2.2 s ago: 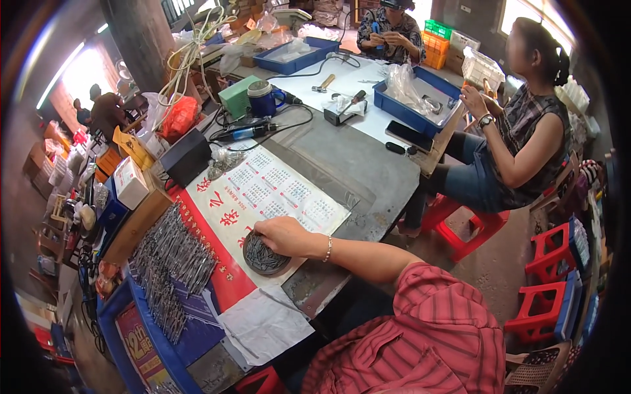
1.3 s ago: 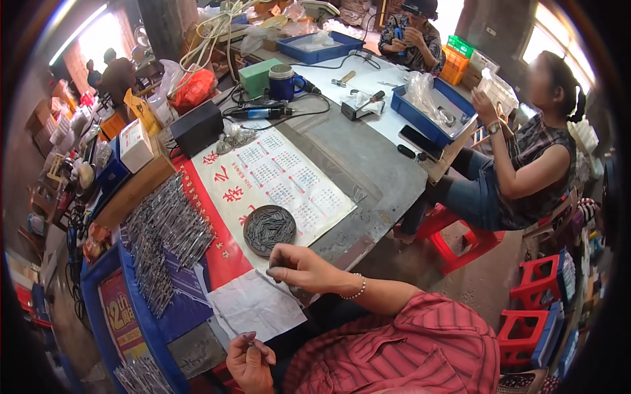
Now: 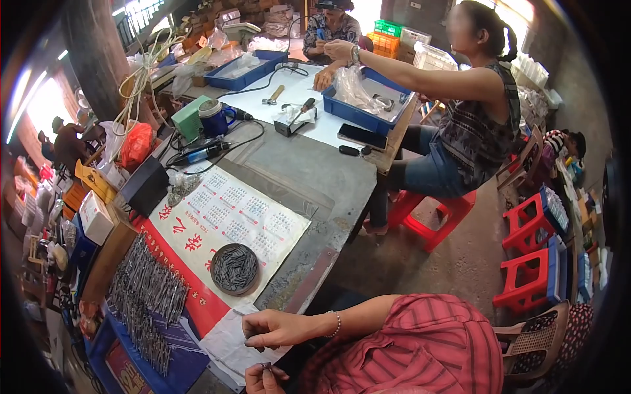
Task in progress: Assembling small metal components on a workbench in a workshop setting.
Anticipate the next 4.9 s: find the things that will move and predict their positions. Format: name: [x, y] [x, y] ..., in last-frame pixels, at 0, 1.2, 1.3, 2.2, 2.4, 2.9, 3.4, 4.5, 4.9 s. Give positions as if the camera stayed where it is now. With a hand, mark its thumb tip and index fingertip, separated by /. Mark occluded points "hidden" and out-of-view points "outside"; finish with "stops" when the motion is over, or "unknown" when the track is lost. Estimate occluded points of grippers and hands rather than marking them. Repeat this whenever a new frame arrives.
slim silver metal shaft: [267, 366] [261, 364] [263, 365] [283, 351] [278, 351] [279, 351] [273, 350] [270, 346] [268, 345]
small dark gray pointed tip: hidden hidden hidden [276, 348] [274, 348] [275, 347] [273, 342] [270, 340] [267, 339]
left hand: [265, 371]/[266, 364] [263, 368]/[263, 361] [263, 370]/[262, 363] [283, 358]/[281, 349] [282, 357]/[280, 349] [284, 357]/[282, 349] [280, 355]/[269, 352] [277, 356]/[265, 352] [273, 356]/[262, 352]
right hand: [250, 345]/[257, 340] [251, 349]/[259, 344] [252, 350]/[260, 345] [267, 332]/[270, 329] [266, 336]/[270, 333] [269, 340]/[274, 336] [271, 336]/[274, 335] [266, 334]/[271, 336] [265, 330]/[267, 331]

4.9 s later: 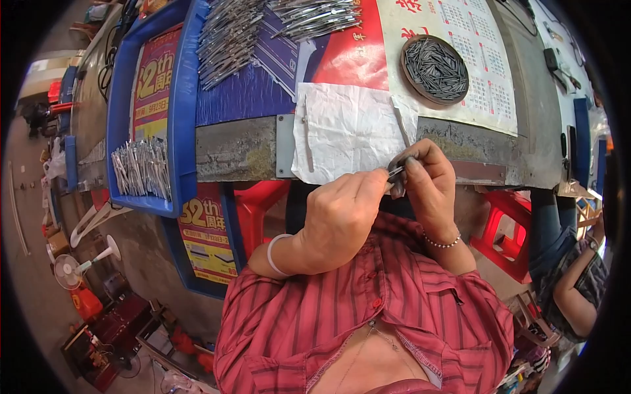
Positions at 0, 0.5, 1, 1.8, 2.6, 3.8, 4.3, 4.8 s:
slim silver metal shaft: [391, 174] [372, 156] [373, 140] [323, 101] hidden hidden hidden hidden
small dark gray pointed tip: [400, 169] [383, 148] [385, 133] [337, 94] hidden hidden hidden hidden
left hand: [379, 189]/[380, 175] [363, 173]/[360, 161] [362, 156]/[362, 141] [316, 111]/[312, 95] outside outside [203, 149]/[229, 120] [215, 169]/[241, 139]
right hand: [410, 160]/[406, 160] [462, 144]/[461, 137] [449, 149]/[449, 145] [444, 151]/[445, 149] [435, 155]/[441, 155] [423, 151]/[429, 147] [421, 148]/[429, 142] [422, 144]/[430, 140]

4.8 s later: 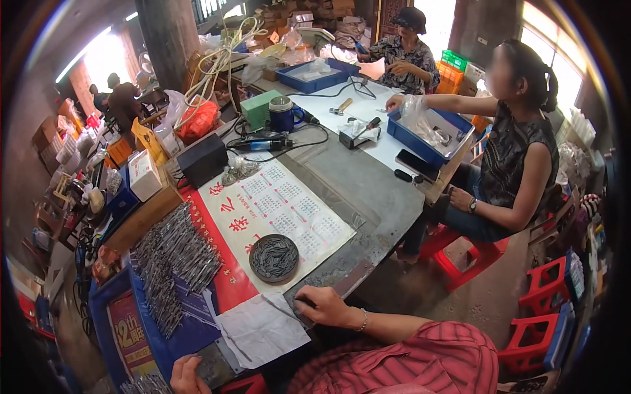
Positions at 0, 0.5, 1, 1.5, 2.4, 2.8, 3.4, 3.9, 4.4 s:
left hand: [194, 376]/[198, 357] [200, 377]/[206, 358] [199, 383]/[202, 366] outside/[161, 388] outside/[154, 391] outside/[153, 389] stops

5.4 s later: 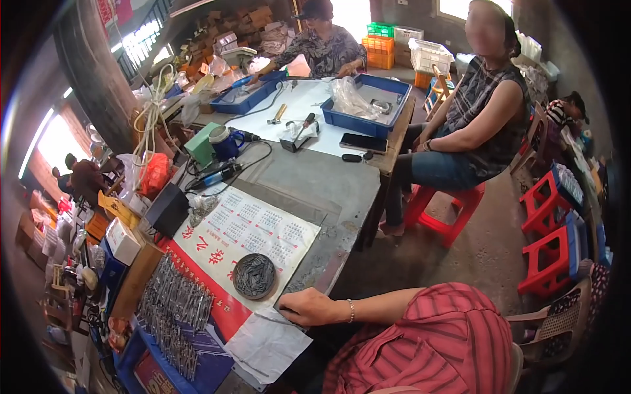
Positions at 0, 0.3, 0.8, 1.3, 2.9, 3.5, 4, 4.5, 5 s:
slim silver metal shaft: hidden hidden hidden hidden [251, 375] [255, 375] [267, 377] [277, 362] [279, 358]
left hand: outside outside outside outside [250, 374]/[239, 368] [256, 376]/[255, 369] [267, 377]/[265, 367] [275, 361]/[272, 351] [278, 356]/[275, 347]
right hand: [286, 314]/[284, 308] [290, 316]/[290, 310] [288, 297]/[288, 292] [290, 294]/[291, 288] [281, 290]/[279, 284] [261, 271]/[259, 267] [255, 270]/[252, 265] [248, 271]/[247, 262] [249, 273]/[246, 264]

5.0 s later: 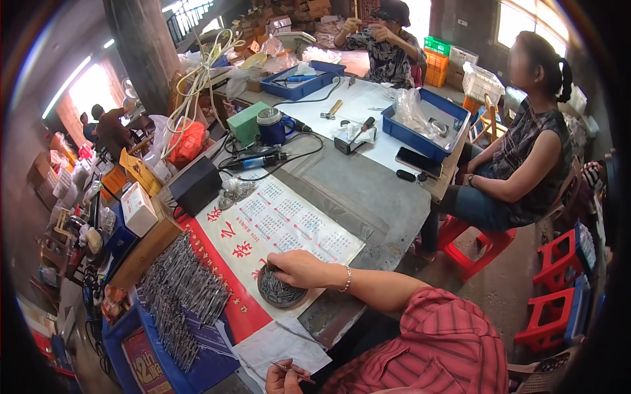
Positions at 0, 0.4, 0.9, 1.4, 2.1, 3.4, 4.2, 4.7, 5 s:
slim silver metal shaft: [292, 372] [292, 377] [294, 377] [291, 376] [300, 375] [298, 377] [308, 367] stops
left hand: [291, 370]/[290, 360] [293, 376]/[293, 365] [291, 377]/[294, 367] [295, 377]/[296, 367] [300, 377]/[298, 367] [298, 381]/[299, 372] [308, 375]/[307, 367] stops
right hand: [277, 277]/[276, 266] [277, 278]/[274, 268] [279, 284]/[272, 275] [291, 327]/[284, 316] [303, 336]/[294, 331] [303, 353]/[295, 351] [312, 358]/[303, 351] stops

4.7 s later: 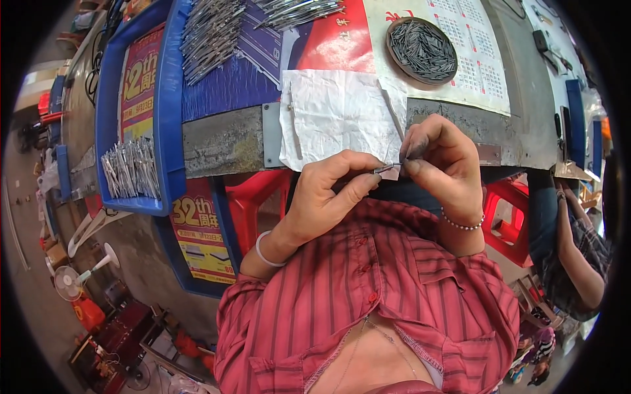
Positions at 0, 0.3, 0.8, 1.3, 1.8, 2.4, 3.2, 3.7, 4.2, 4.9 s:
slim silver metal shaft: [382, 169] [383, 172] [403, 216] [372, 173] [356, 167] [374, 179] [387, 185] [389, 184] [393, 183] [393, 187]
small dark gray pointed tip: [397, 164] [398, 169] hidden hidden hidden hidden hidden [401, 178] [405, 179] [402, 184]
left hand: [370, 180]/[379, 165] [373, 181]/[380, 170] [381, 219]/[392, 208] [357, 180]/[358, 168] [358, 167]/[354, 170] [370, 182]/[371, 177] [377, 192]/[379, 184] [383, 192]/[381, 182] [385, 193]/[388, 182] [388, 197]/[384, 186]
right hand: [412, 168]/[412, 152] [411, 170]/[412, 152] [384, 206]/[378, 188] [404, 173]/[392, 162] [383, 187]/[376, 169] [396, 175]/[394, 169] [408, 168]/[410, 161] [411, 167]/[412, 163] [414, 164]/[414, 160] [406, 180]/[409, 178]

